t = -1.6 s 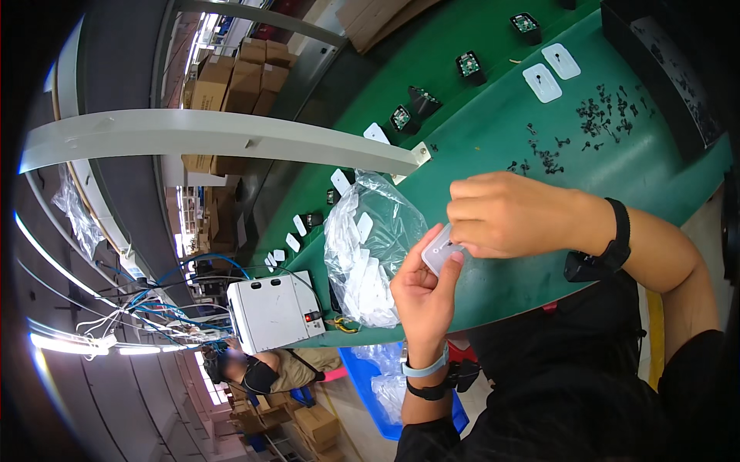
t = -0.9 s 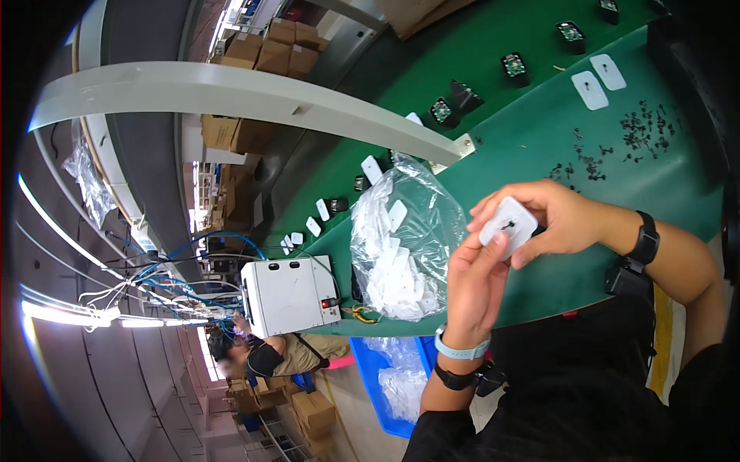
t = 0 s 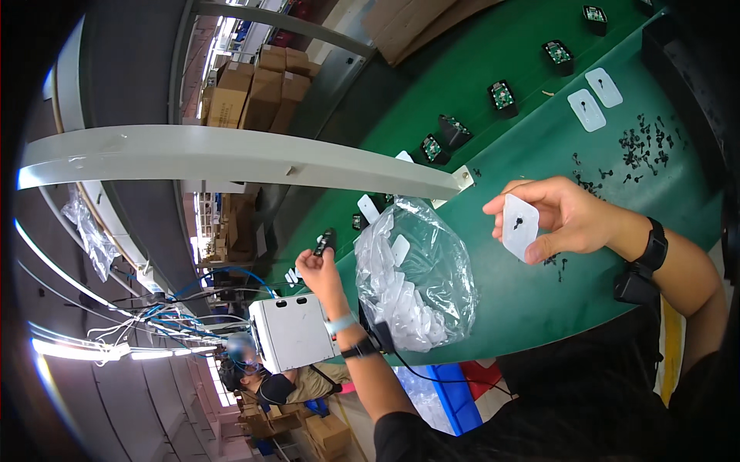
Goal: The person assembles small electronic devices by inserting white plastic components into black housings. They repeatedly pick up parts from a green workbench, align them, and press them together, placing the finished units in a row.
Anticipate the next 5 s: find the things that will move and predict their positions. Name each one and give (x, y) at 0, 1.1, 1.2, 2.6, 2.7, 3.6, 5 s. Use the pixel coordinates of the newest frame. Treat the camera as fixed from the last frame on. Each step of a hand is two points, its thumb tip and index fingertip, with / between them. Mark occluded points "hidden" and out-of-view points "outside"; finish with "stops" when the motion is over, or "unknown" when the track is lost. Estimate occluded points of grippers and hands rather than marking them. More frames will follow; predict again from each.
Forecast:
white plastic cover: (519, 226) (499, 264) (499, 263) (499, 255) (499, 255) (507, 253) (502, 259)
black housing with circuit board: (325, 243) (475, 271) (475, 270) (475, 259) (475, 260) (470, 276) (475, 261)
small black button insert: (519, 222) hidden hidden hidden hidden (499, 244) hidden
left hand: (325, 253)/(313, 253) (485, 282)/(460, 244) (485, 282)/(460, 244) (474, 271)/(449, 244) (474, 273)/(449, 247) (474, 281)/(449, 243) (485, 279)/(450, 251)
right hand: (525, 266)/(486, 211) (507, 301)/(473, 242) (507, 301)/(473, 241) (504, 291)/(482, 231) (505, 292)/(483, 229) (511, 282)/(477, 216) (505, 298)/(479, 236)

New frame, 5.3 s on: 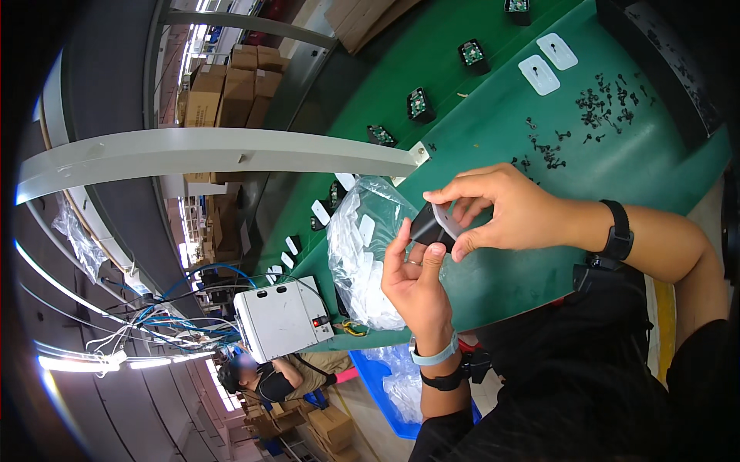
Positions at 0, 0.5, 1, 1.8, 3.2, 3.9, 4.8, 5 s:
white plastic cover: (445, 219) (441, 223) (455, 197) (446, 82) (389, 125) stops
black housing with circuit board: (429, 226) (421, 213) (441, 189) hidden hidden hidden hidden hidden
small black button insert: hidden hidden hidden hidden hidden (439, 217) (440, 238) (439, 237)
left hand: (441, 245)/(407, 221) (434, 229)/(411, 208) (454, 203)/(436, 178) (408, 275)/(404, 267) (437, 234)/(426, 218) (442, 234)/(429, 214) (433, 243)/(433, 226) (435, 250)/(438, 225)
right hand: (461, 255)/(428, 199) (456, 234)/(427, 194) (468, 210)/(447, 180) (453, 81)/(451, 66) (478, 213)/(475, 208) (449, 215)/(449, 207) (451, 254)/(420, 225) (449, 265)/(416, 225)

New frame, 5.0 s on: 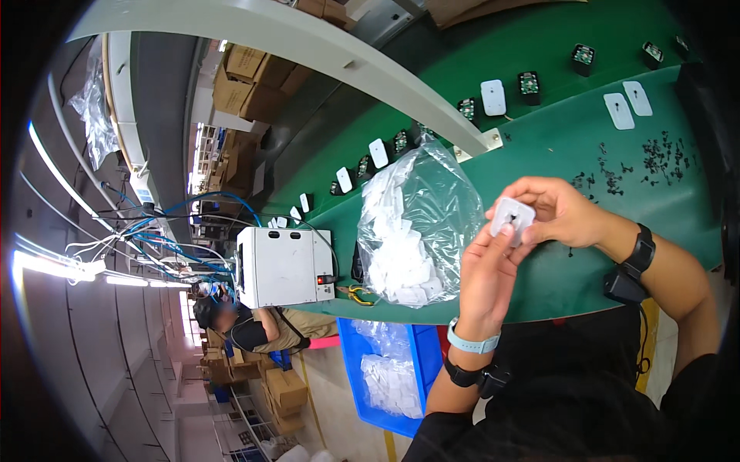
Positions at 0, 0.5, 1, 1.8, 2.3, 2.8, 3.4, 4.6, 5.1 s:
white plastic cover: (512, 218) (508, 125) (505, 117) (554, 202) (558, 186) (543, 195) (548, 222) (599, 59) (597, 65)
black housing with circuit board: (335, 187) (333, 189) (317, 190) (503, 221) (513, 207) (519, 199) (528, 215) hidden hidden
clear plastic bag of white covers: (416, 229) (416, 229) (416, 229) (416, 229) (416, 229) (416, 229) (416, 229) (431, 211) (428, 218)
small black button insert: (513, 217) (544, 163) (541, 158) (516, 210) hidden hidden hidden hidden hidden
left hand: (505, 229)/(508, 208) (329, 186)/(330, 184) (309, 186)/(306, 185) (491, 246)/(453, 208) (497, 234)/(467, 199) (502, 225)/(476, 194) (506, 238)/(474, 201) (425, 231)/(424, 210) (408, 238)/(406, 222)
right hand: (524, 245)/(497, 199) (569, 173)/(531, 136) (563, 168)/(527, 133) (524, 240)/(502, 187) (520, 240)/(507, 189) (518, 237)/(514, 186) (525, 237)/(507, 205) (609, 50)/(600, 31) (585, 196)/(580, 197)

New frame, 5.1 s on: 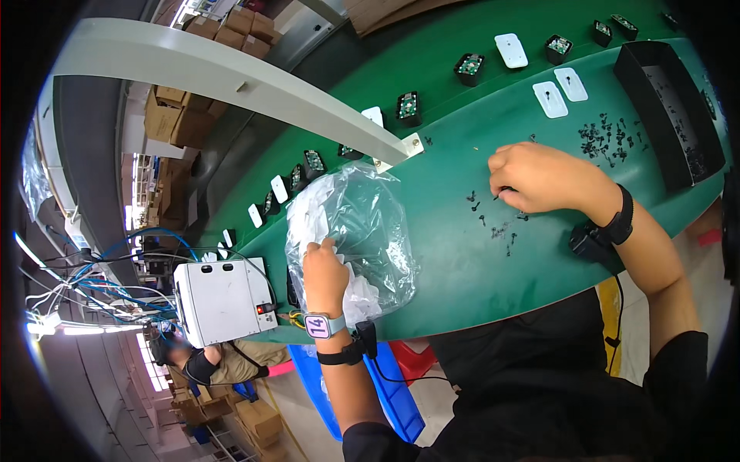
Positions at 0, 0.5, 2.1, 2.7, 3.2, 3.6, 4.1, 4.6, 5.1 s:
clear plastic bag of white covers: (350, 239) (340, 244) (330, 242) (340, 245) stops
white plastic cover: hidden hidden (417, 192) (462, 165) (484, 230) (473, 227) (478, 246) (476, 245) (476, 239)
small black button insert: hidden hidden hidden hidden (492, 208) (481, 232) stops
left hand: (334, 262)/(330, 245) (309, 248)/(307, 247) (254, 279)/(257, 284) (460, 173)/(449, 158) (472, 236)/(480, 223) (487, 243)/(443, 211) (476, 262)/(463, 215) (470, 256)/(463, 217) (470, 250)/(463, 218)
right hand: (512, 193)/(507, 194) (508, 195)/(509, 193) (512, 196)/(506, 193) (514, 182)/(511, 181) (509, 207)/(502, 202) (500, 235)/(495, 227) (500, 235)/(501, 233) (497, 240)/(500, 234) (501, 233)/(503, 226)

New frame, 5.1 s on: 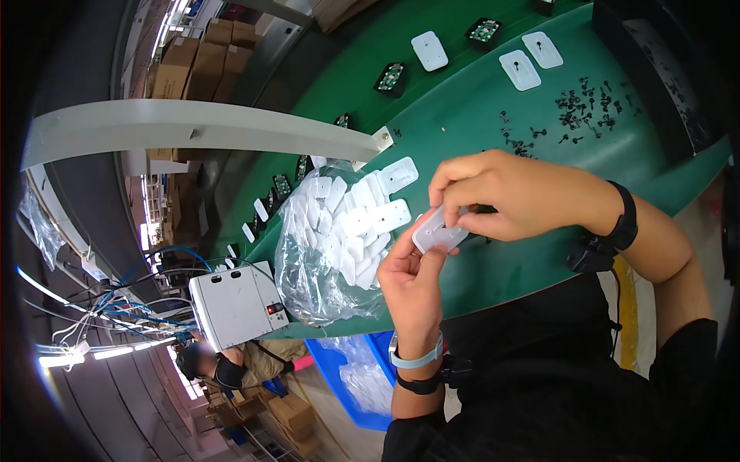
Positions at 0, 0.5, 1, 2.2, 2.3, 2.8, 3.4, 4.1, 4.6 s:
white plastic cover: (439, 233) (426, 238) (437, 175) (429, 195) (435, 184) (436, 174) (422, 175) (413, 34) (413, 34)
black housing with circuit board: hidden hidden hidden (400, 209) (410, 198) (407, 182) (416, 161) hidden hidden
white plastic cover: (422, 241) (422, 241) (422, 241) (422, 241) (422, 241) (422, 241) (425, 235) (430, 228) (422, 239)
small black button insert: (446, 226) (437, 232) (454, 165) (425, 188) hidden hidden hidden hidden hidden
left hand: (440, 242)/(433, 209) (425, 235)/(430, 208) (249, 226)/(247, 227) (406, 214)/(383, 182) (418, 204)/(395, 172) (413, 190)/(387, 166) (432, 185)/(399, 160) (442, 244)/(425, 232) (435, 248)/(415, 228)
right hand: (469, 223)/(469, 217) (459, 263)/(412, 213) (466, 190)/(434, 133) (447, 210)/(410, 166) (446, 213)/(409, 165) (441, 203)/(416, 158) (443, 180)/(427, 157) (442, 60)/(437, 52) (455, 178)/(456, 177)

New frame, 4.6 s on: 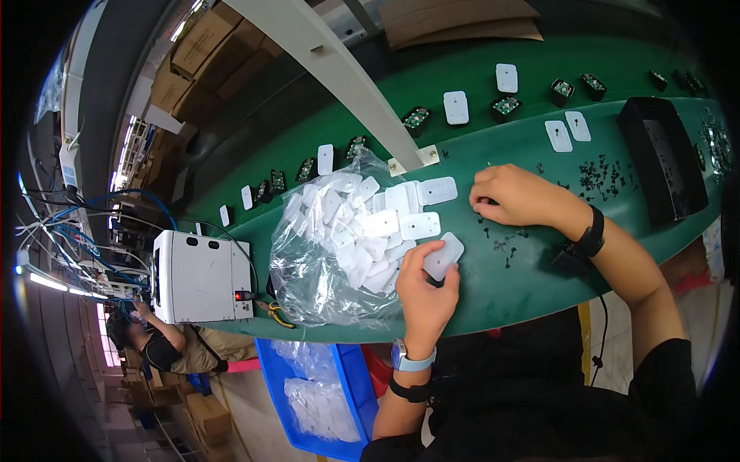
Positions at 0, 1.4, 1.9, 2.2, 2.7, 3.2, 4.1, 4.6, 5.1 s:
white plastic cover: (443, 255) (465, 238) (470, 234) (472, 238) (471, 243) (477, 245) (497, 199) (462, 232) (458, 228)
black housing with circuit board: hidden hidden hidden hidden hidden hidden (232, 199) (435, 253) (442, 241)
small black button insert: hidden (477, 237) (477, 232) (475, 234) (472, 238) (475, 241) (497, 195) (461, 228) hidden
left hand: (451, 267)/(439, 243) (473, 254)/(462, 234) (480, 254)/(466, 231) (479, 252)/(467, 227) (472, 251)/(449, 224) (466, 253)/(451, 232) (236, 202)/(225, 199) (433, 265)/(416, 230) (445, 250)/(427, 220)
right hand: (487, 208)/(487, 207) (489, 240)/(493, 230) (490, 239)/(496, 227) (482, 235)/(469, 216) (482, 243)/(474, 224) (488, 272)/(452, 216) (516, 219)/(474, 173) (476, 260)/(450, 211) (473, 260)/(449, 215)

